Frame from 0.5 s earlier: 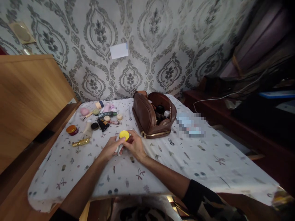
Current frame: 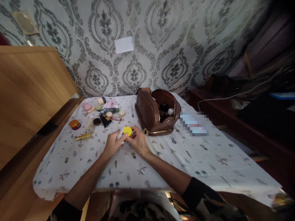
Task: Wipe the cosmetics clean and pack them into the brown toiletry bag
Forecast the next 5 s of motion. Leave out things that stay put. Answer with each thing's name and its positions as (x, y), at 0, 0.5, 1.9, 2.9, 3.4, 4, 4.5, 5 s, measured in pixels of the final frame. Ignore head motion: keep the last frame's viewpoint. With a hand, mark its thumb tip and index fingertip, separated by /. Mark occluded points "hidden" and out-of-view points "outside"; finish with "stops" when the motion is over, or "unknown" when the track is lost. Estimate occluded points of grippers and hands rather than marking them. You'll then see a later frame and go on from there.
small jar with yellow lid: (128, 131) (136, 128) (162, 118) hidden hidden hidden hidden hidden
white wet wipe: (121, 136) (123, 138) (159, 136) (163, 137) stops
left hand: (127, 133)/(124, 139) (125, 132)/(125, 136) (157, 139)/(162, 127) (158, 139)/(161, 126) stops
right hand: (125, 135)/(127, 131) (133, 132)/(135, 129) (168, 118)/(164, 117) unknown

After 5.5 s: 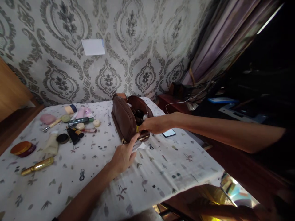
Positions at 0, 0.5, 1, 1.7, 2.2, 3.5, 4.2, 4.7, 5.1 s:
white wet wipe: (139, 145) (138, 146) (138, 146) (137, 146) (130, 145) (105, 140) (95, 141) (96, 143) (101, 146)
pink lip gloss tube: (90, 130) (90, 130) (90, 130) (90, 130) (90, 130) (111, 143) (106, 142) (107, 144) (111, 142)
left hand: (134, 151)/(138, 134) (133, 152)/(139, 134) (134, 150)/(139, 135) (134, 151)/(138, 134) (128, 152)/(132, 135) (98, 141)/(102, 135) (97, 134)/(100, 131) (98, 132)/(100, 145) (101, 134)/(105, 145)

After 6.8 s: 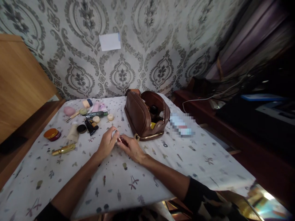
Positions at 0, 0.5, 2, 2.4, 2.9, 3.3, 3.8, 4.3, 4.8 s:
white wet wipe: (114, 134) (114, 139) hidden (118, 137) (113, 141) (111, 141) (112, 140) (117, 138) (119, 138)
pink lip gloss tube: (120, 140) (119, 142) (118, 141) (118, 142) (117, 145) (118, 145) (116, 141) (122, 137) (124, 132)
right hand: (117, 142)/(119, 144) (117, 146)/(117, 144) (116, 146)/(114, 140) (117, 143)/(117, 143) (115, 146)/(111, 144) (115, 150)/(112, 142) (116, 148)/(114, 136) (121, 143)/(119, 131) (124, 140)/(125, 123)

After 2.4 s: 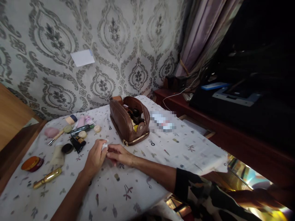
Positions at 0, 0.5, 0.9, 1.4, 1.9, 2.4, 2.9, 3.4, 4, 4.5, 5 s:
white wet wipe: (105, 148) (100, 153) (98, 155) (98, 153) (104, 149) (107, 149) (103, 148) (101, 147) (102, 148) (98, 148) (102, 150)
pink lip gloss tube: (105, 154) (105, 157) (106, 156) (103, 153) (109, 147) (111, 142) (109, 144) (111, 145) (114, 143) (112, 145) (112, 145)
left hand: (105, 147)/(107, 143) (98, 142)/(98, 152) (101, 141)/(100, 147) (101, 140)/(101, 142) (103, 142)/(105, 138) (109, 147)/(108, 138) (105, 143)/(106, 141) (106, 141)/(104, 145) (106, 142)/(105, 145) (100, 139)/(100, 152) (105, 141)/(105, 147)
right hand: (104, 155)/(104, 155) (101, 159)/(99, 157) (104, 162)/(100, 155) (104, 160)/(101, 148) (108, 154)/(105, 141) (112, 150)/(110, 132) (107, 150)/(106, 141) (106, 149)/(108, 142) (109, 144)/(113, 141) (107, 148)/(107, 145) (106, 148)/(108, 145)

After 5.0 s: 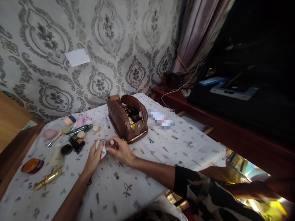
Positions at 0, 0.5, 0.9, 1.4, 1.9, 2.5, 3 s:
white wet wipe: (101, 149) (104, 149) (106, 150) stops
pink lip gloss tube: (111, 144) (112, 141) (124, 127) (138, 112) hidden hidden hidden
left hand: (104, 140)/(104, 146) (104, 142)/(108, 143) (106, 143)/(107, 144) (109, 144)/(109, 148) stops
right hand: (105, 148)/(107, 145) (107, 145)/(111, 139) unknown

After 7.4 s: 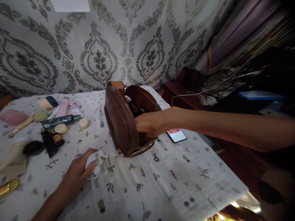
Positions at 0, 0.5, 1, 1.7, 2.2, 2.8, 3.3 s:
left hand: (99, 158)/(101, 154) (99, 158)/(100, 155) (99, 158)/(99, 154) (98, 157)/(98, 153) (98, 157)/(98, 154) (100, 156)/(100, 157) (95, 160)/(93, 162)

